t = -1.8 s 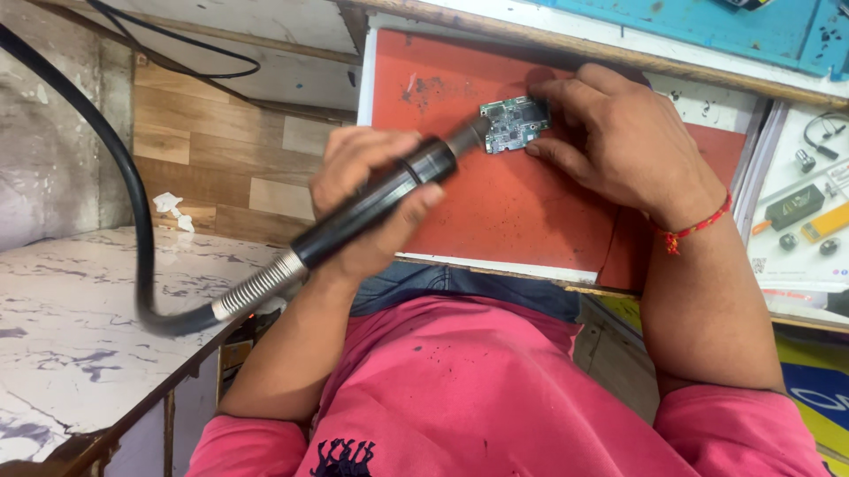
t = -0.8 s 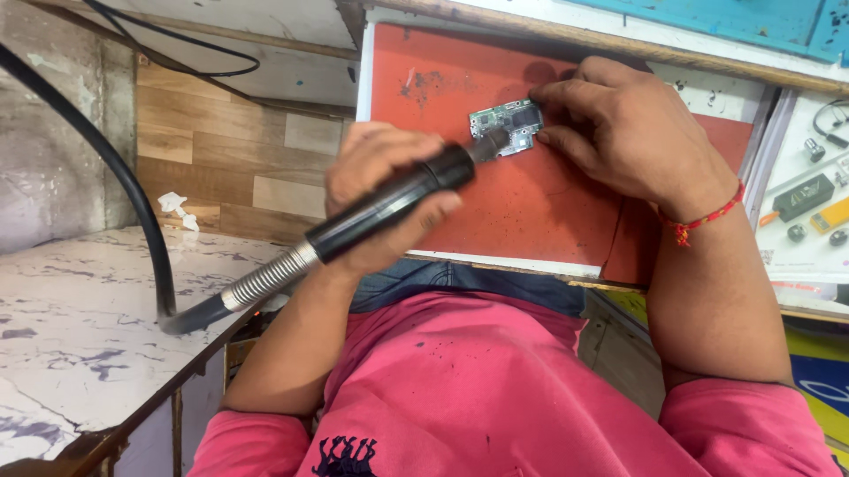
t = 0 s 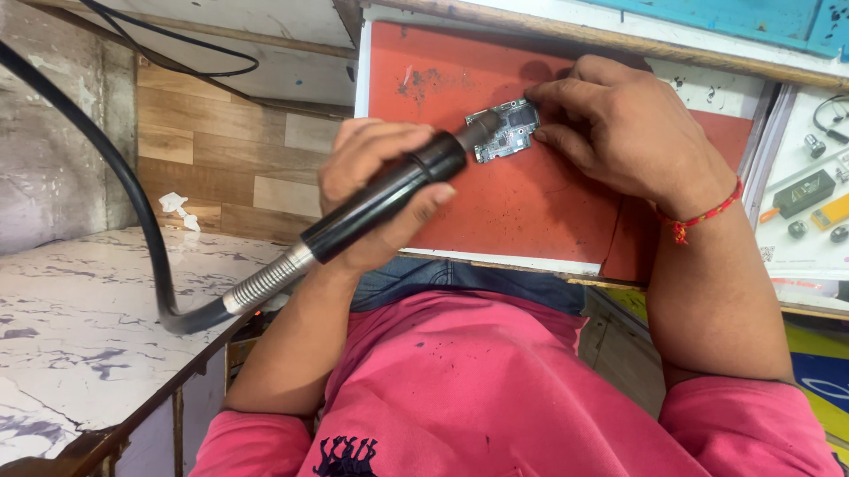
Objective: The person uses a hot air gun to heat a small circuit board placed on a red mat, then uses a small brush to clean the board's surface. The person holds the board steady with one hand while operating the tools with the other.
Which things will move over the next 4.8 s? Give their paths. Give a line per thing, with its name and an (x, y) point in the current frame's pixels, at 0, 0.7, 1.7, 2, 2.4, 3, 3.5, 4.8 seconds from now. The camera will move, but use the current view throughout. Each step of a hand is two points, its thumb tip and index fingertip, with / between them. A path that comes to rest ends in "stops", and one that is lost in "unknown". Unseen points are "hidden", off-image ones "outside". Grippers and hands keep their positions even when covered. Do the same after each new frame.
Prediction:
left hand: (462, 208)/(434, 147) (468, 201)/(438, 141) (456, 205)/(431, 149) (460, 203)/(432, 147) (457, 196)/(429, 140) (447, 191)/(417, 136) (453, 197)/(429, 147) (441, 195)/(412, 147)
right hand: (544, 135)/(535, 97) (537, 138)/(529, 103) (550, 129)/(548, 95) (544, 141)/(530, 94) (542, 135)/(531, 94) (543, 144)/(530, 88) (541, 148)/(522, 91) (537, 168)/(519, 112)

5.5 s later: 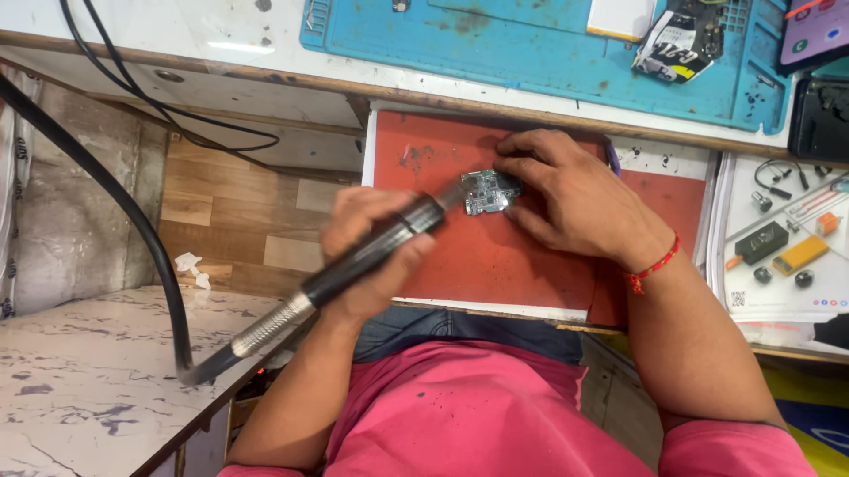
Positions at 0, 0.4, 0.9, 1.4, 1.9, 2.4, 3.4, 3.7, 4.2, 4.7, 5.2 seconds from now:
black hot air gun: (363, 257) (358, 262) (360, 256) (370, 260) (389, 262) (378, 261) (353, 262) (361, 276) (352, 266) stops
left hand: (436, 246)/(409, 205) (436, 248)/(409, 207) (440, 256)/(416, 212) (447, 262)/(424, 212) (456, 258)/(434, 207) (448, 254)/(423, 208) (428, 252)/(402, 213) (426, 255)/(401, 216) (425, 252)/(401, 212) (429, 252)/(406, 213) (425, 243)/(400, 205)
right hand: (518, 215)/(496, 166) (514, 218)/(499, 169) (516, 205)/(503, 171) (515, 203)/(503, 171) (512, 205)/(499, 170) (514, 204)/(501, 171) (517, 196)/(502, 162) (513, 211)/(492, 157) stops

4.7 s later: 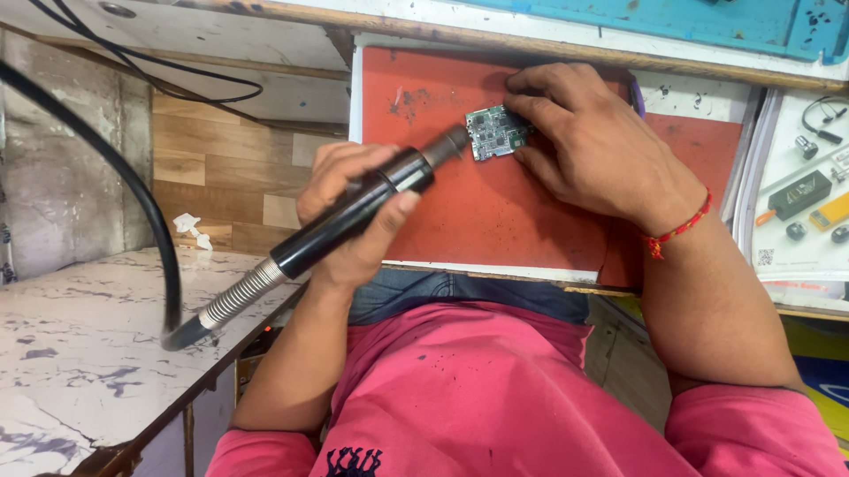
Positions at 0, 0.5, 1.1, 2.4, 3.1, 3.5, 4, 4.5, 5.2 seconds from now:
black hot air gun: (344, 221) (344, 220) (364, 237) (358, 220) (338, 213) (335, 226) (325, 217) (356, 217) (336, 186)
left hand: (427, 210)/(401, 165) (422, 199)/(394, 156) (438, 223)/(412, 171) (447, 220)/(416, 162) (424, 208)/(399, 167) (412, 204)/(389, 165) (412, 205)/(387, 165) (415, 213)/(394, 178) (360, 193)/(355, 156)
right hand: (522, 153)/(509, 103) (522, 160)/(504, 107) (526, 161)/(503, 110) (522, 152)/(507, 114) (518, 165)/(499, 106) (515, 164)/(504, 109) (513, 172)/(494, 116) (516, 171)/(505, 123) (517, 166)/(505, 125)

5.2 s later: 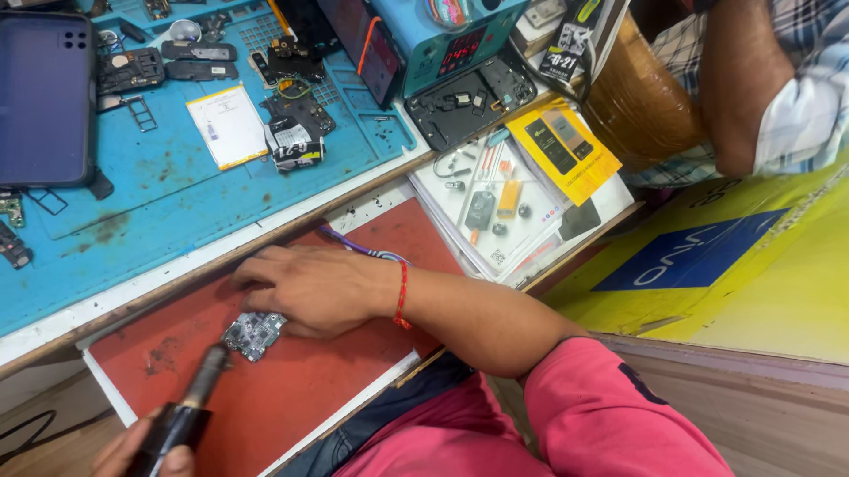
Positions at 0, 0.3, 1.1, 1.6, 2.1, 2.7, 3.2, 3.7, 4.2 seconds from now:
black hot air gun: (162, 450) (153, 465) outside outside outside outside outside outside outside
left hand: (191, 437)/(167, 406) (183, 454)/(148, 433) (195, 449)/(155, 429) (215, 445)/(167, 423) (217, 442)/(171, 422) (220, 440)/(166, 427) (218, 434)/(160, 415) (209, 449)/(156, 432) (193, 446)/(147, 429)
right hand: (280, 332)/(248, 312) (284, 332)/(253, 313) (244, 352)/(194, 326) (260, 327)/(224, 312) (277, 320)/(241, 303) (270, 328)/(237, 314) (262, 326)/(231, 309) (280, 325)/(247, 308) (272, 332)/(230, 312)

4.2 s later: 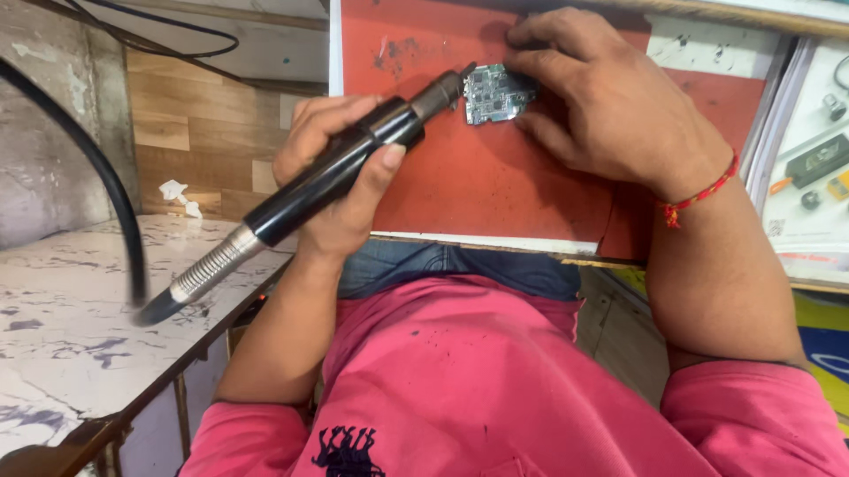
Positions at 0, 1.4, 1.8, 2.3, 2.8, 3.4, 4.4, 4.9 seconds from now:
black hot air gun: (324, 182) (337, 186) (354, 207) (351, 198) (349, 187) (340, 198) (343, 194) (349, 203)
left hand: (414, 169)/(386, 120) (427, 165)/(395, 114) (434, 172)/(401, 116) (434, 179)/(401, 120) (440, 172)/(407, 115) (421, 177)/(394, 126) (421, 174)/(394, 128) (421, 175)/(388, 125)
right hand: (525, 120)/(509, 64) (535, 115)/(514, 54) (539, 107)/(520, 50) (531, 108)/(518, 61) (536, 109)/(516, 62) (535, 109)/(513, 64) (529, 130)/(502, 75) (531, 132)/(508, 74)

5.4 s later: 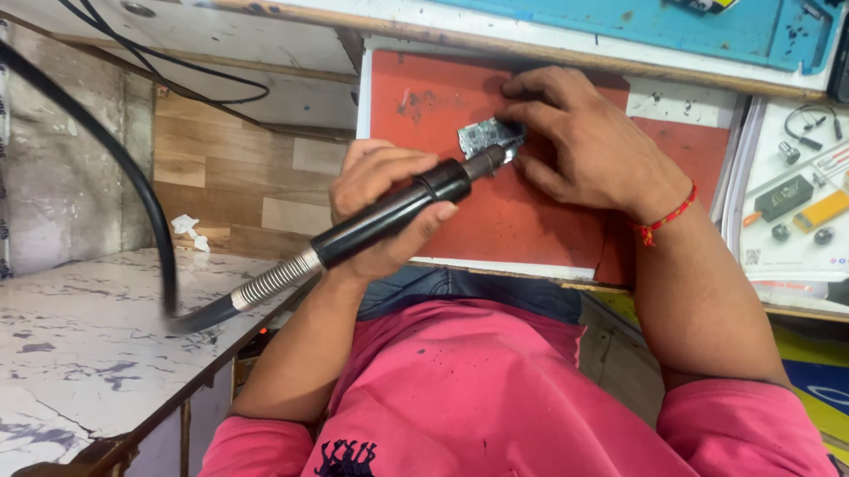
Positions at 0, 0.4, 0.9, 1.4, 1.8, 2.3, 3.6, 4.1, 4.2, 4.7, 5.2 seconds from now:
black hot air gun: (379, 220) (348, 206) (362, 212) (367, 213) (356, 211) (342, 211) (374, 231) (376, 230) (359, 212) stops
left hand: (442, 197)/(414, 154) (429, 193)/(402, 152) (437, 199)/(410, 156) (439, 202)/(413, 158) (439, 203)/(412, 159) (413, 190)/(394, 159) (437, 204)/(413, 162) stops

